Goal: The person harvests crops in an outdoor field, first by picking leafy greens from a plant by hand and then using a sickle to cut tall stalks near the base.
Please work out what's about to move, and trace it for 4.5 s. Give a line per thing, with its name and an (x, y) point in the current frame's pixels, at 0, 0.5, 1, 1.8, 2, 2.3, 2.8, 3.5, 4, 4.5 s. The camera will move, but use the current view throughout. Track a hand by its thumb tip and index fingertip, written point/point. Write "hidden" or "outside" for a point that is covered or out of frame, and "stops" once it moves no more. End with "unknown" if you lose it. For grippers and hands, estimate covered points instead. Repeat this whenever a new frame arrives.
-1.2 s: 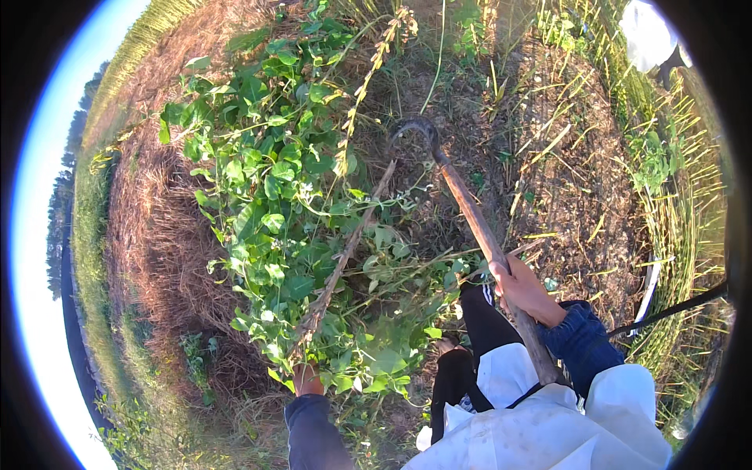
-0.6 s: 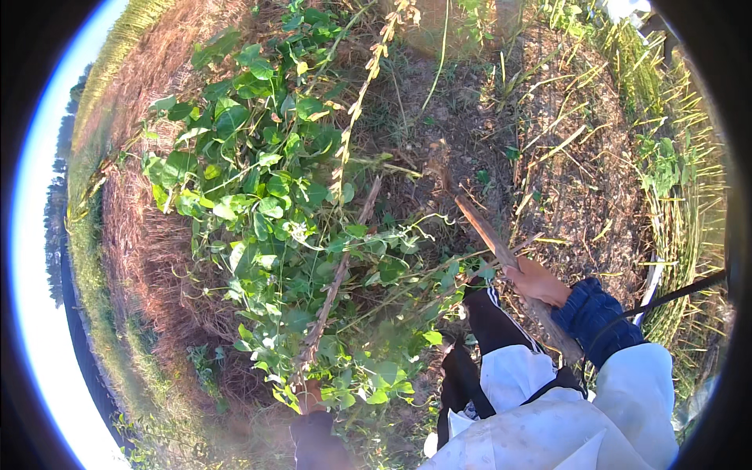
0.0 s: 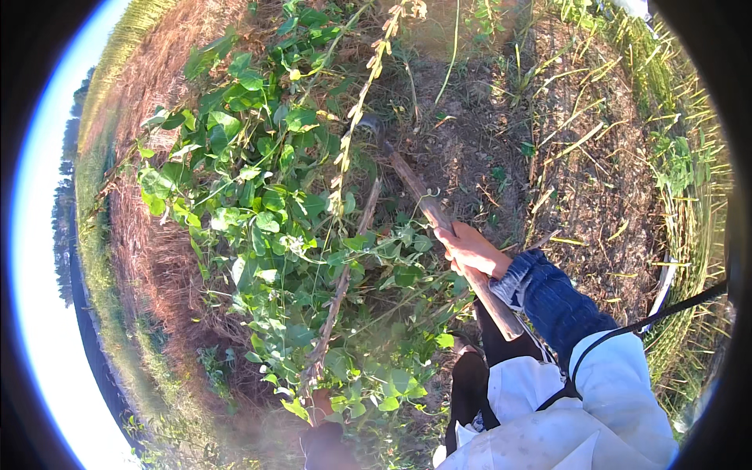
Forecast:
sickle with wooden handle: (432, 214) (465, 230) (557, 332) (614, 255) (615, 196) (584, 115) (492, 41) (486, 40) outside outside
bunch of brown stalks with leafy vines: (341, 282) (353, 285) (359, 277) (389, 252) (407, 236) (430, 209) hidden hidden hidden hidden
dry sesame stalk with pale pods: (358, 108) (358, 108) (358, 108) (358, 108) (358, 108) (358, 108) (412, 27) (372, 48) (394, 40) (380, 50)
long green stalk: hidden hidden (330, 36) (330, 36) (330, 36) (330, 36) (330, 36) (330, 36) (330, 36) (388, 33)
left hand: (328, 398)/(328, 391) (330, 395)/(330, 388) (343, 369)/(341, 361) (367, 363)/(369, 349) (379, 303)/(378, 288) (394, 57)/(391, 48) outside/(432, 1) (347, 26)/(347, 35) (401, 19)/(390, 26) (374, 40)/(366, 39)
right hand: (437, 227)/(444, 240) (487, 266)/(502, 256) (566, 386)/(563, 392) (611, 333)/(612, 327) (621, 282)/(618, 271) (601, 185)/(597, 180) (501, 59)/(502, 65) (514, 48)/(518, 52) (539, 0)/(543, 5) outside

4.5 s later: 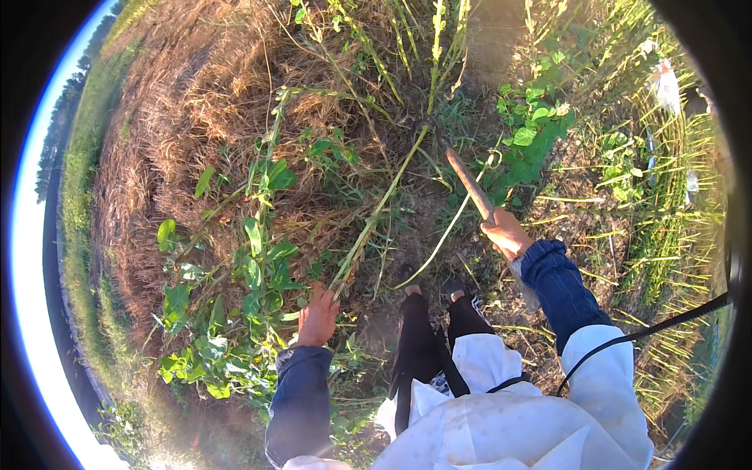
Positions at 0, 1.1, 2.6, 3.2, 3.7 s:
sickle with wooden handle: (476, 194) (435, 248) (514, 301) (568, 300) (487, 314)
dry sesame stalk with pale pods: (353, 261) (327, 244) (383, 270) (401, 243) (306, 118)
long green stalk: (378, 209) (327, 183) (379, 236) (406, 201) (253, 96)
left hand: (336, 305)/(331, 291) (277, 297)/(262, 280) (298, 317)/(298, 304) (319, 320)/(315, 293) (229, 298)/(219, 278)
right hand: (482, 226)/(491, 223) (438, 275)/(443, 274) (537, 359)/(540, 357) (562, 351)/(562, 357) (481, 376)/(485, 373)

